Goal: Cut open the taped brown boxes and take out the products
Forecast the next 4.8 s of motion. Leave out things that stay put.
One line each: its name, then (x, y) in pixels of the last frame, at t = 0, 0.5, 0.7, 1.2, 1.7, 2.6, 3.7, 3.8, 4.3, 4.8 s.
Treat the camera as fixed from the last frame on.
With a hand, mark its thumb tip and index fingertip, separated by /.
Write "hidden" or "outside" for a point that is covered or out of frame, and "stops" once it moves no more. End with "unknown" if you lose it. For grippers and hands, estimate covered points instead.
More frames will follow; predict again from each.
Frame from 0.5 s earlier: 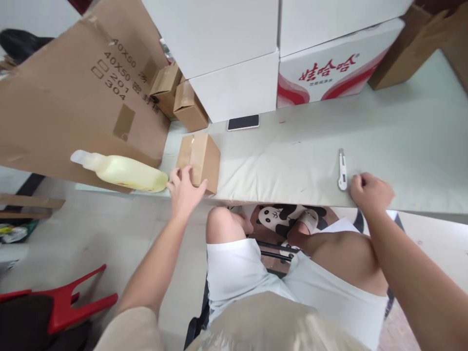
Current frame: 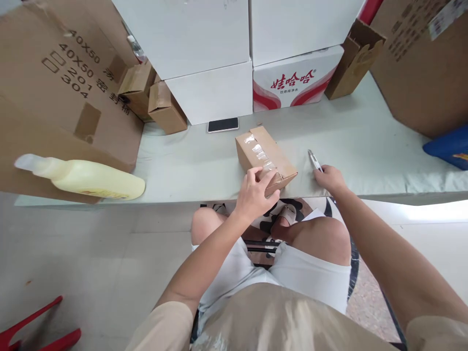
small taped brown cardboard box: (265, 159) (258, 159) (255, 159) (252, 159) (257, 160) (253, 151) (246, 150) (248, 153) (236, 159) (239, 164)
white utility knife: (315, 163) (274, 141) (263, 141) (261, 146) (288, 154) (284, 140) (256, 150) (270, 149) (311, 163) (309, 154)
left hand: (276, 191)/(275, 172) (270, 191)/(271, 178) (271, 192)/(273, 179) (270, 191)/(272, 178) (272, 190)/(266, 174) (258, 174)/(249, 161) (265, 178)/(253, 165) (262, 179)/(249, 164) (208, 162)/(212, 174) (211, 148)/(204, 163)
right hand: (315, 172)/(314, 174) (278, 148)/(274, 142) (269, 148)/(266, 145) (267, 154)/(263, 152) (290, 161)/(286, 154) (285, 142)/(278, 137) (259, 157)/(255, 152) (272, 158)/(269, 151) (302, 174)/(305, 168) (272, 169)/(269, 177)

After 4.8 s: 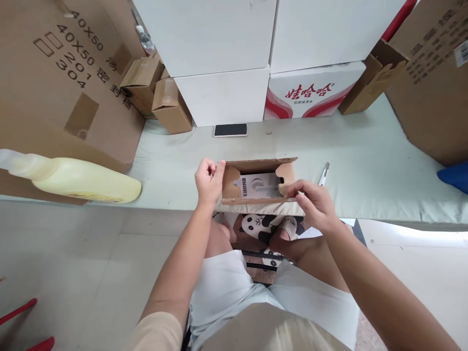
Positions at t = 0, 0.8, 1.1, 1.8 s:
white and teal product box: (260, 185) (260, 185) (254, 185) (238, 176)
left hand: (224, 160)/(213, 174) (233, 187)/(220, 195) (237, 176)/(226, 183) (228, 166)/(219, 184)
right hand: (293, 191)/(286, 197) (303, 191)/(307, 202) (286, 195)/(279, 192) (259, 188)/(256, 190)

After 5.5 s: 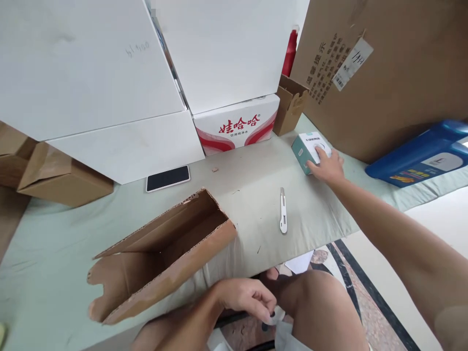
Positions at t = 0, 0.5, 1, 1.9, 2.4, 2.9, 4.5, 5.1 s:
small taped brown cardboard box: (165, 258) (165, 258) (165, 258) (314, 181) (299, 149) (290, 130) (272, 143) (272, 143)
long taped brown cardboard box: (64, 176) (64, 176) (64, 176) (64, 176) (64, 176) (64, 176) (60, 210) (227, 226)
white and teal product box: (311, 151) (285, 133) (273, 130) (268, 137) (268, 137) hidden hidden hidden
right hand: (305, 164)/(316, 150) (283, 143)/(291, 129) (268, 137)/(279, 121) (359, 195)/(354, 182) unknown

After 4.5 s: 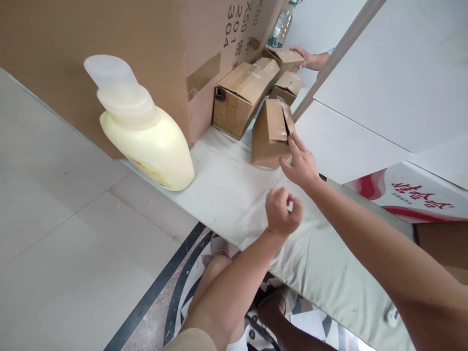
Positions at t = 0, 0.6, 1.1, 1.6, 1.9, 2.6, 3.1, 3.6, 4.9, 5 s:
long taped brown cardboard box: (273, 134) (363, 256) (384, 260) (386, 268) (388, 268) (393, 273) (396, 276) (391, 276) (415, 291) (414, 290)
white utility knife: (393, 316) (415, 313) (435, 310) outside (436, 305) (439, 308) outside hidden hidden hidden
yellow product box: hidden hidden hidden hidden hidden hidden hidden (399, 272) (379, 285) (377, 286)
left hand: (298, 199)/(290, 205) (348, 224)/(353, 208) (341, 226)/(347, 218) (367, 246)/(363, 228) (371, 252)/(364, 229) (365, 250)/(362, 227) (357, 234)/(366, 224) (388, 236)/(353, 230) (395, 237)/(357, 233) (394, 237)/(357, 234)
right hand: (281, 157)/(285, 135) (368, 294)/(364, 281) (445, 323)/(446, 306) outside (405, 278)/(383, 264) (411, 286)/(388, 267) (459, 327)/(465, 312) (463, 325)/(433, 314) unknown

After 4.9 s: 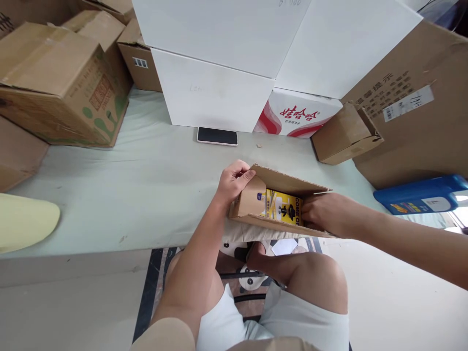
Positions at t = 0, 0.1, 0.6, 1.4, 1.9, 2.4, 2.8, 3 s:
yellow product box: (282, 205) (282, 206) (278, 202) (280, 201) (284, 207) (295, 204) (291, 201) (291, 202)
left hand: (259, 169)/(248, 179) (259, 169)/(249, 179) (261, 170)/(250, 179) (260, 170)/(253, 180) (265, 173)/(257, 182) stops

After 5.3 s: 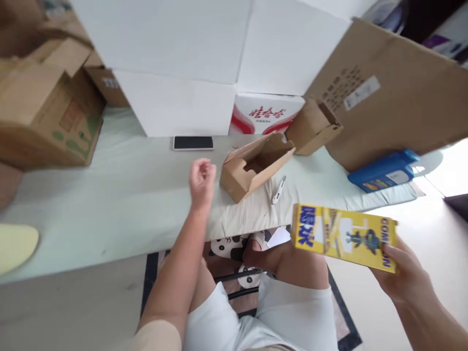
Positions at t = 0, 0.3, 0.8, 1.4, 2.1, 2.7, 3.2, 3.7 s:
yellow product box: hidden (340, 296) (265, 328) (185, 176) (206, 240) (332, 198) (320, 171) (309, 152)
left hand: (215, 163)/(208, 164) (239, 286)/(244, 243) outside/(241, 287) (172, 205)/(171, 183) (197, 273)/(158, 216) (283, 227)/(282, 226) (272, 225)/(264, 228) (273, 230)/(265, 231)

